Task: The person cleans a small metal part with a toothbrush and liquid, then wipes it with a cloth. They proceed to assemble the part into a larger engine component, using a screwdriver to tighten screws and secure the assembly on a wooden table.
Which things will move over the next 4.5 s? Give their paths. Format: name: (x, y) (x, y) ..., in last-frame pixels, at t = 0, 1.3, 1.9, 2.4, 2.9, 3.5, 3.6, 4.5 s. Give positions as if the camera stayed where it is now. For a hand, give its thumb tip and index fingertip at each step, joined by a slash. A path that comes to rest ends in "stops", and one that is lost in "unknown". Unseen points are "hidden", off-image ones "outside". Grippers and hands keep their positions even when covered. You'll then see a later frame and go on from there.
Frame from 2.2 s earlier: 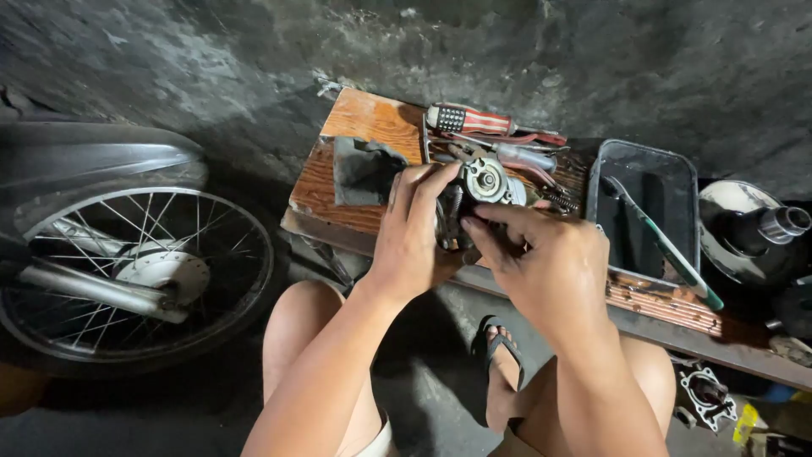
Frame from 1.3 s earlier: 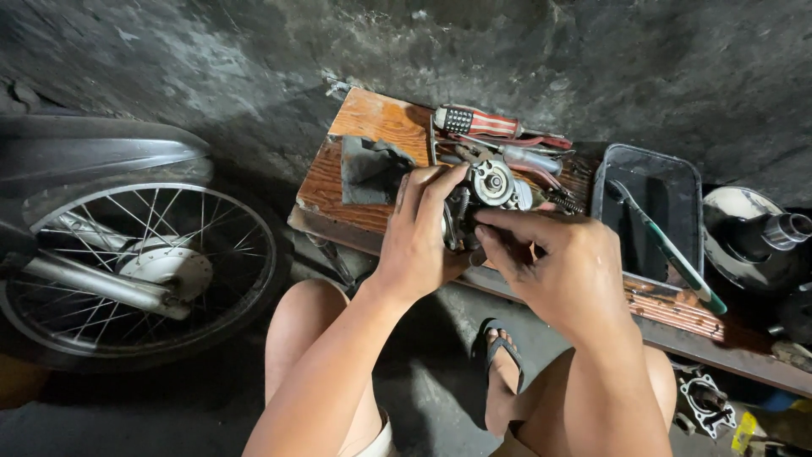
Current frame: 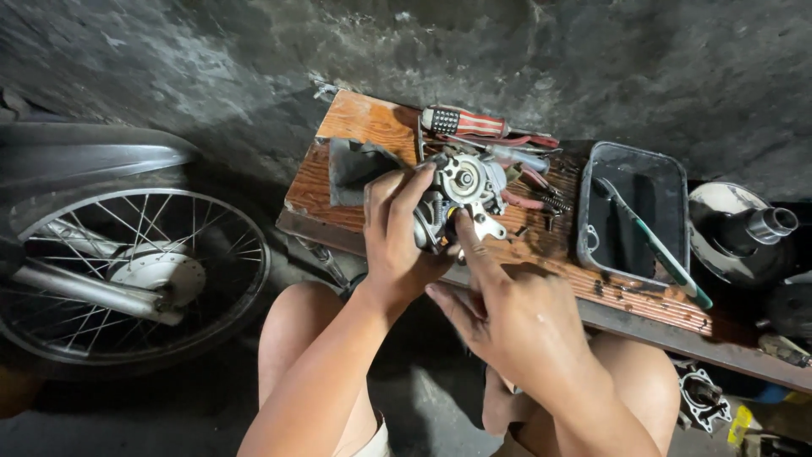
silver metal carburetor: (454, 199) (453, 199) (455, 199) (456, 198) (454, 194) (450, 193) (448, 193) (446, 185)
left hand: (461, 219)/(428, 169) (456, 216)/(431, 172) (460, 222)/(433, 171) (453, 218)/(434, 170) (442, 210)/(432, 169) (439, 215)/(425, 165) (446, 240)/(422, 163) (424, 239)/(435, 192)
right hand: (441, 285)/(471, 210) (450, 284)/(460, 228) (455, 282)/(459, 226) (454, 270)/(461, 225) (458, 261)/(458, 220) (454, 256)/(451, 218) (456, 254)/(450, 217) (452, 252)/(444, 215)

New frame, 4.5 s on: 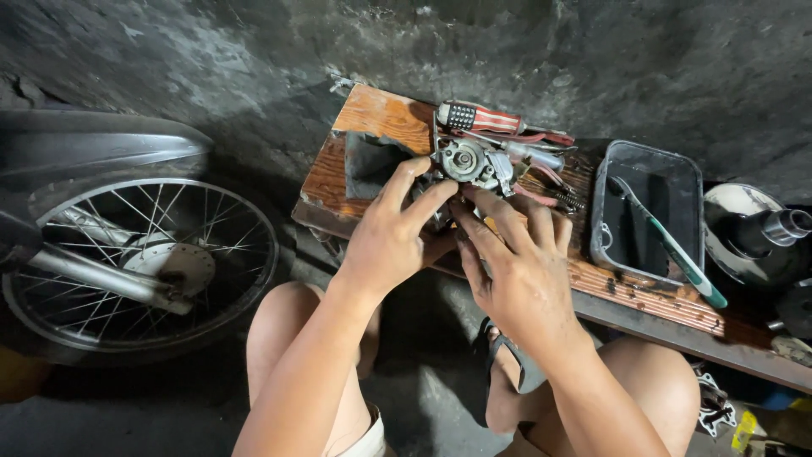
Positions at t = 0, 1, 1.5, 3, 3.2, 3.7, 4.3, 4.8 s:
silver metal carburetor: (462, 180) (457, 175) (452, 174) (446, 156) stops
green and white toothbrush: (669, 241) (669, 241) (669, 241) (685, 238) (676, 235) (722, 248) (753, 246) (725, 254)
small silver metal cap: (605, 236) (605, 236) (605, 236) (605, 236) (613, 232) (636, 221) (673, 204) (680, 185)
left hand: (439, 231)/(453, 185) (451, 221)/(454, 167) (456, 217)/(446, 163) (620, 240)/(634, 210) (638, 232)/(644, 214) (603, 223)/(612, 216) (676, 218)/(649, 207) (694, 189)/(661, 193)
right hand: (468, 243)/(461, 207) (469, 229)/(459, 178) (469, 225)/(465, 166) (692, 269)/(707, 258) (696, 263)/(701, 252) (729, 271)/(748, 248) (777, 285)/(780, 265) (738, 294)/(732, 265)

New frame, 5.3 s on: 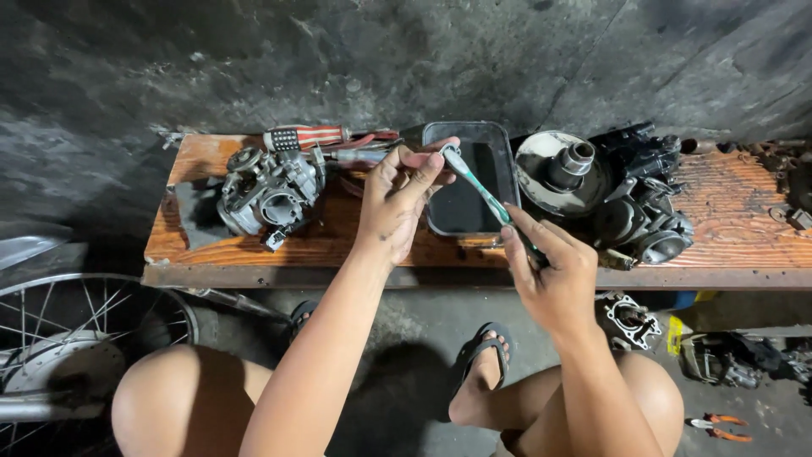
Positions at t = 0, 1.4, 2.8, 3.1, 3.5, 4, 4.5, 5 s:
green and white toothbrush: (492, 203) (501, 199) (518, 204) (497, 212) (508, 181) (501, 186) (526, 191) (524, 192)
small silver metal cap: (444, 152) (446, 168) (445, 172) (447, 173) (444, 164) (447, 169) stops
left hand: (439, 154)/(427, 169) (457, 191)/(443, 136) (455, 196)/(446, 153) (456, 194)/(447, 152) (456, 187)/(444, 142) (458, 191)/(445, 148) (460, 189)/(449, 146) (459, 185)/(451, 144)
right hand: (506, 233)/(502, 213) (515, 217)/(510, 201) (523, 215)/(527, 203) (508, 222)/(510, 212) (522, 206)/(524, 195) (514, 207)/(518, 197) (540, 209)/(542, 199) (536, 213)/(541, 200)

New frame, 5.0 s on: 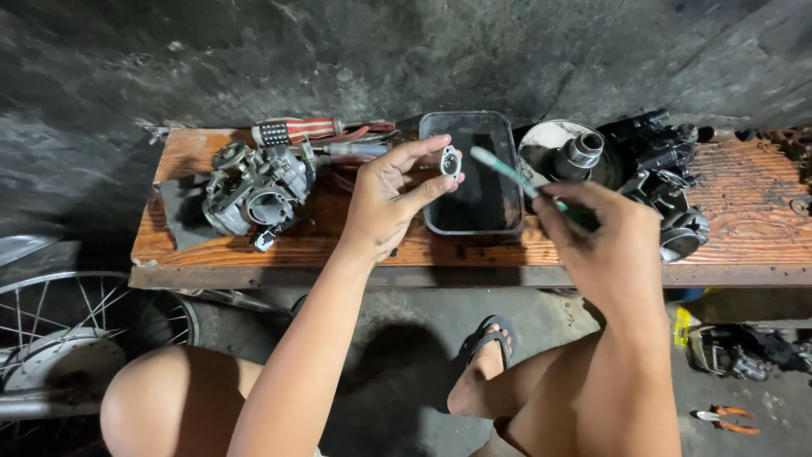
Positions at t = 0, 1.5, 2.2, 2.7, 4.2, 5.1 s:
green and white toothbrush: (528, 187) (506, 201) (506, 190) (502, 184) (509, 191) (518, 178)
left hand: (458, 181)/(449, 137) (463, 182)/(452, 140) (468, 175)/(458, 152) (456, 163)/(440, 144) (458, 172)/(448, 148) (460, 168)/(445, 137)
right hand: (540, 208)/(545, 194) (514, 211)/(516, 200) (522, 207)/(525, 199) (516, 203)/(520, 198) (521, 211)/(526, 206) (534, 202)/(537, 195)

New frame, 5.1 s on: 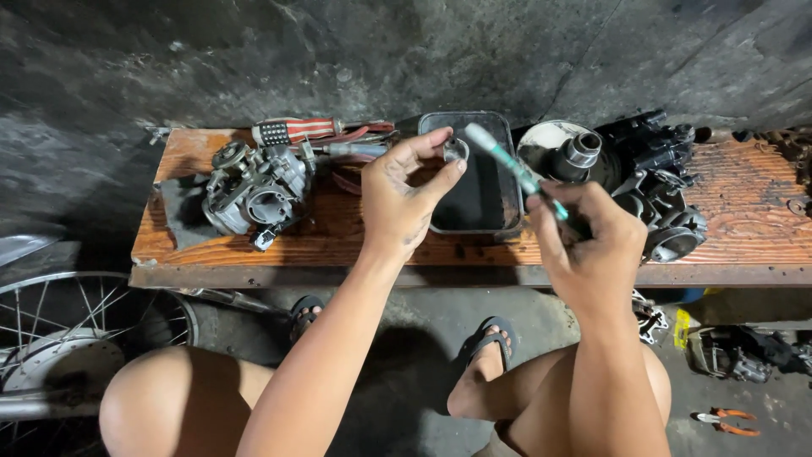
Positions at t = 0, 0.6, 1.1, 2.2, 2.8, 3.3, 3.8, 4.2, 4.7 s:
green and white toothbrush: (523, 176) (521, 195) (512, 192) hidden hidden (488, 198) stops
small silver metal cap: (455, 150) (456, 164) hidden (460, 176) (364, 193) (276, 208) (195, 246) (175, 263) (209, 269)
grey cloth: (185, 212) (185, 212) (185, 212) (185, 212) (185, 212) (169, 226) (58, 260) (127, 293) (178, 285)
left hand: (464, 166)/(450, 136) (455, 178)/(465, 161) (439, 178)/(451, 177) (445, 175)/(445, 148) (413, 181)/(410, 153) (158, 233)/(124, 198) (10, 283)/outside (95, 311)/(55, 296) (117, 292)/(118, 274)
right hand: (539, 201)/(541, 194) (537, 210)/(538, 199) (525, 213)/(514, 190) (477, 199)/(480, 182) (457, 178)/(456, 156) (290, 217)/(286, 200) (212, 251)/(205, 231) (180, 273)/(185, 254) (210, 282)/(215, 264)

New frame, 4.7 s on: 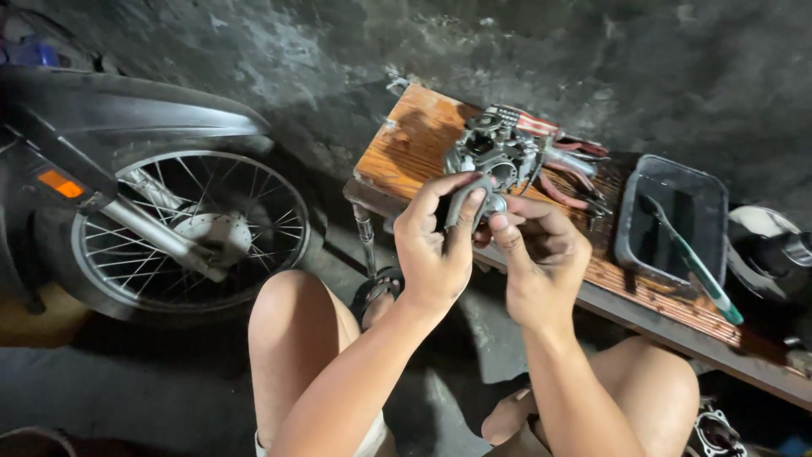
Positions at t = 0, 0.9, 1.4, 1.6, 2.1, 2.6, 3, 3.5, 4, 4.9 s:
small silver metal cap: (495, 206) (558, 239) (553, 240) (556, 241) (547, 249) (539, 251) (546, 247) (561, 233) (551, 237) (557, 232)
grey cloth: (467, 206) (533, 241) (529, 240) (527, 241) (516, 246) (515, 242) (510, 257) (521, 261) (525, 247) (528, 245)
left hand: (475, 189)/(478, 176) (555, 236)/(555, 223) (549, 237)/(551, 225) (549, 235)/(549, 222) (543, 245)/(546, 234) (536, 234)/(540, 226) (543, 241)/(541, 232) (557, 236)/(555, 222) (547, 216)/(546, 209) (561, 229)/(552, 226)
right hand: (493, 216)/(498, 204) (553, 249)/(561, 235) (547, 252)/(562, 232) (549, 251)/(567, 231) (537, 262)/(557, 257) (533, 257)/(549, 268) (538, 252)/(552, 245) (562, 243)/(573, 238) (551, 251)/(563, 233) (547, 242)/(559, 231)

